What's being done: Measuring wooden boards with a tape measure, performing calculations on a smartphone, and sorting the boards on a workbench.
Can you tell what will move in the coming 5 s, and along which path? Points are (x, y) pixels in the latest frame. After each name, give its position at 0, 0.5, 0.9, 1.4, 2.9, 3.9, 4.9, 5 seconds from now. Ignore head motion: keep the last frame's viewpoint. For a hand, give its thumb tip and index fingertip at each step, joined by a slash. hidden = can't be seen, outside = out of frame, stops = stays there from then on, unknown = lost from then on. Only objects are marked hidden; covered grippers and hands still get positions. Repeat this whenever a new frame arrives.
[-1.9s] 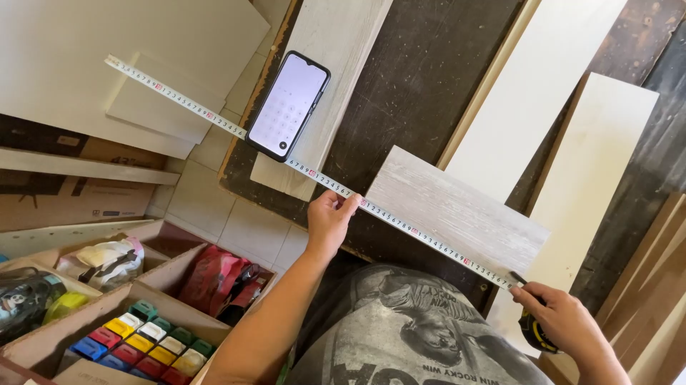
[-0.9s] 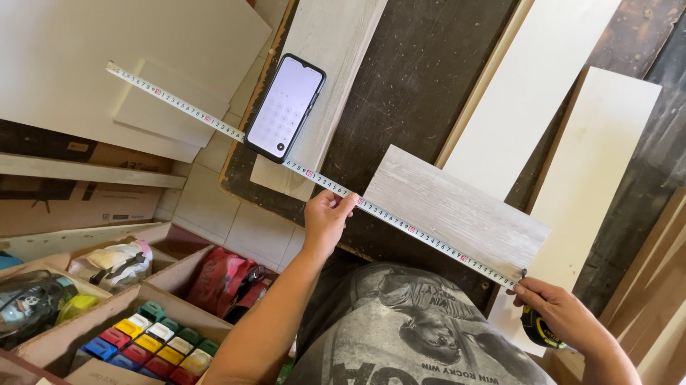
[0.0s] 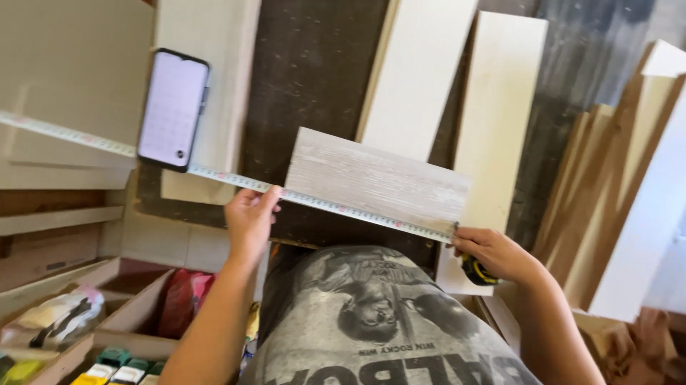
black and yellow tape measure: (478, 271) (482, 270) (484, 268) (487, 264) (475, 282) (416, 291) (219, 201) (207, 199)
thin black pen: (457, 227) (457, 226) (458, 226) (459, 226) (453, 232) (388, 235) (210, 146) (193, 141)
left hand: (276, 189)/(273, 194) (276, 187)/(269, 191) (271, 185)/(264, 191) (272, 185)/(265, 191) (269, 215)/(269, 219) (303, 262)/(303, 248) (159, 169)/(139, 142) (159, 170)/(145, 146)
right hand: (450, 240)/(451, 252) (453, 241)/(452, 250) (458, 244)/(451, 250) (457, 242)/(453, 253) (446, 256)/(446, 269) (393, 259)/(405, 276) (187, 175)/(204, 131) (169, 175)/(189, 117)

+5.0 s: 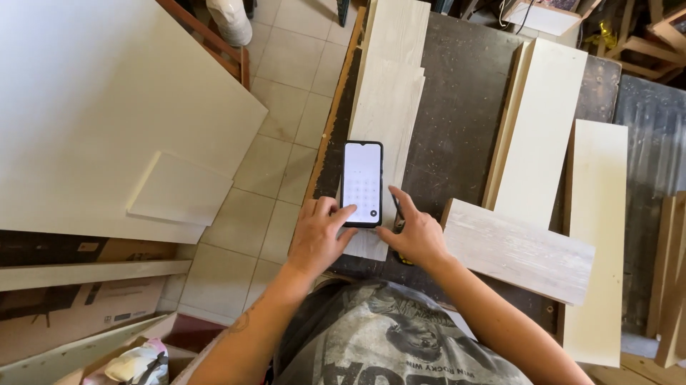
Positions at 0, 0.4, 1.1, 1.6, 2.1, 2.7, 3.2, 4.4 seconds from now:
black and yellow tape measure: (404, 255) (398, 252) (396, 255) (396, 255) (396, 256) (395, 257) (402, 261) (503, 313)
thin black pen: (397, 209) (388, 203) (388, 204) (387, 204) (386, 204) (387, 208) (391, 211) (500, 284)
left hand: (353, 229)/(353, 210) (378, 224)/(363, 196) (384, 229)/(370, 206) (380, 223)/(363, 204) (365, 218)/(350, 209) (359, 238)/(339, 188) (363, 239)/(337, 190) (392, 218)/(347, 185)
right hand: (378, 234)/(391, 191) (372, 230)/(382, 184) (376, 231)/(384, 185) (372, 226)/(384, 186) (370, 229)/(383, 187) (372, 230)/(384, 190) (377, 234)/(389, 192) (486, 321)/(500, 291)

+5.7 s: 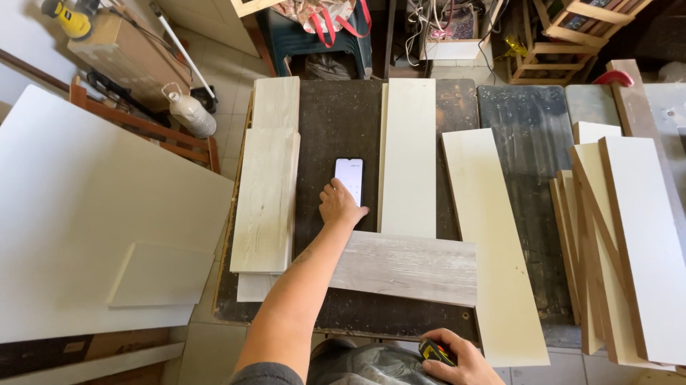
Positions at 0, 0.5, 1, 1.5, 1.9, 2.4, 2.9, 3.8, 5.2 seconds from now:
black and yellow tape measure: (435, 353) (381, 338) (317, 341) (322, 335) (322, 331) (325, 335) (354, 332) (513, 312) (484, 297)
stack of short grey wood-grain boards: (405, 267) (405, 267) (405, 267) (405, 267) (405, 267) (405, 267) (405, 267) (405, 267) (398, 287)
thin black pen: hidden (385, 305) hidden hidden hidden hidden (352, 306) (511, 270) (522, 287)
left hand: (369, 211)/(334, 182) (379, 329)/(372, 322) (335, 344)/(328, 335) (341, 342)/(327, 332) (313, 329)/(293, 327) (320, 347)/(307, 338) (336, 339)/(327, 334) (337, 309)/(331, 308) (327, 276)/(322, 293)
right hand: (423, 362)/(420, 341) (382, 352)/(382, 330) (325, 360)/(338, 334) (329, 352)/(342, 330) (345, 343)/(346, 325) (345, 333)/(341, 336) (358, 332)/(352, 334) (520, 291)/(505, 285) (479, 296)/(481, 297)

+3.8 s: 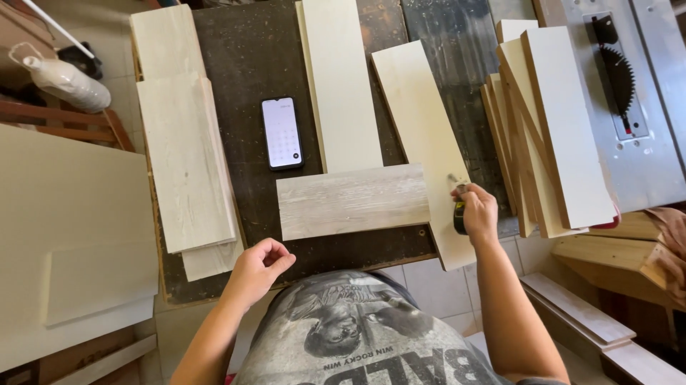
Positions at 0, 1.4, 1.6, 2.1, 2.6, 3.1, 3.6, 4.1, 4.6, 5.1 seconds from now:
black and yellow tape measure: (461, 216) (449, 204) stops
stack of short grey wood-grain boards: (353, 201) (350, 222) (351, 217) (350, 217) (350, 212) (351, 213) (351, 212) (350, 214) (354, 217) (346, 195)
thin black pen: (454, 180) (470, 192) stops
left hand: (295, 258)/(288, 258) (276, 228)/(276, 247) (273, 220)/(270, 241) (274, 228)/(265, 225) (269, 219)/(268, 222) (269, 228)/(267, 224) (271, 227)/(267, 221) (269, 230)/(269, 212) (280, 246)/(268, 225) (264, 227)/(273, 214)
right hand: (464, 197)/(451, 195) (429, 210)/(431, 211) (430, 202)/(434, 201) (433, 204)/(435, 200) (430, 197)/(434, 197) (428, 196)/(433, 196) (426, 195)/(434, 194) (424, 205)/(429, 180) (423, 220)/(426, 195) (420, 203)/(425, 194)

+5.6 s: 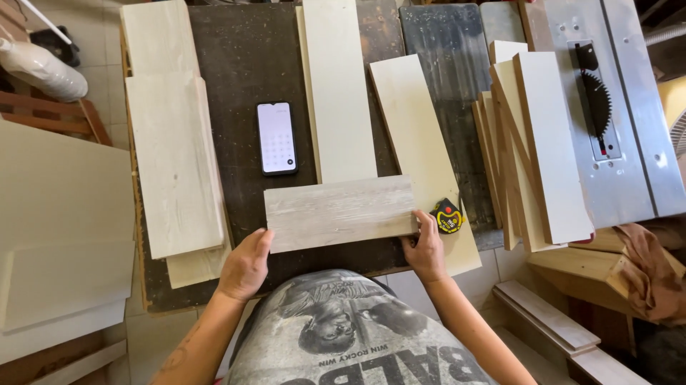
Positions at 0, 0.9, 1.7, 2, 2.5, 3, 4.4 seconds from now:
black and yellow tape measure: (447, 217) (447, 217) (446, 215) (432, 250) (346, 298) (336, 293) (462, 239)
left hand: (259, 245)/(271, 232) (282, 253)/(266, 233) (260, 249)/(252, 237) (291, 263)/(291, 261) (333, 302)/(323, 296) (268, 294)/(258, 300) (274, 246)/(263, 247)
right hand: (401, 237)/(414, 213) (407, 235)/(413, 229) (428, 225)/(449, 193) (404, 268)/(417, 231) (336, 331)/(339, 279) (351, 298)/(344, 278) (426, 227)/(420, 231)

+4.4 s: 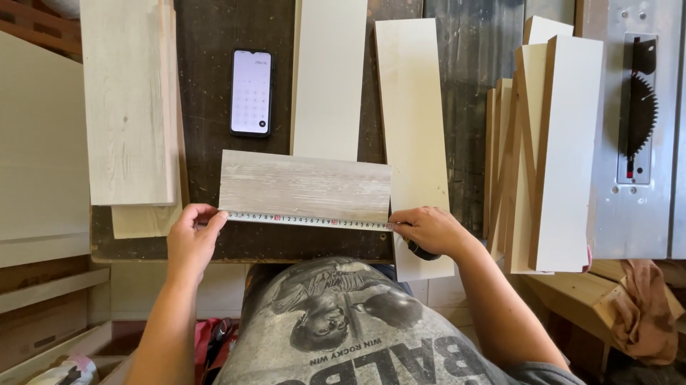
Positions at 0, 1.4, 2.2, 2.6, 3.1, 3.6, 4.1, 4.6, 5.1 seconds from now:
black and yellow tape measure: (422, 249) (383, 268) (395, 258) (425, 243) (417, 246) (409, 242) (404, 241) (406, 245) (409, 246)
left hand: (224, 214)/(214, 212) (265, 217)/(301, 228) (254, 224)/(278, 243) (185, 198)/(203, 213) (215, 206)/(215, 214) (212, 206)/(208, 225) (217, 207)/(205, 228) (215, 209)/(218, 221) (217, 211)/(220, 217)
right hand: (394, 224)/(389, 226) (353, 248)/(350, 244) (359, 235)/(369, 254) (394, 223)/(401, 236) (388, 223)/(399, 240) (389, 222)/(397, 239) (392, 221)/(398, 240) (392, 226)/(400, 244) (393, 227)/(399, 245)

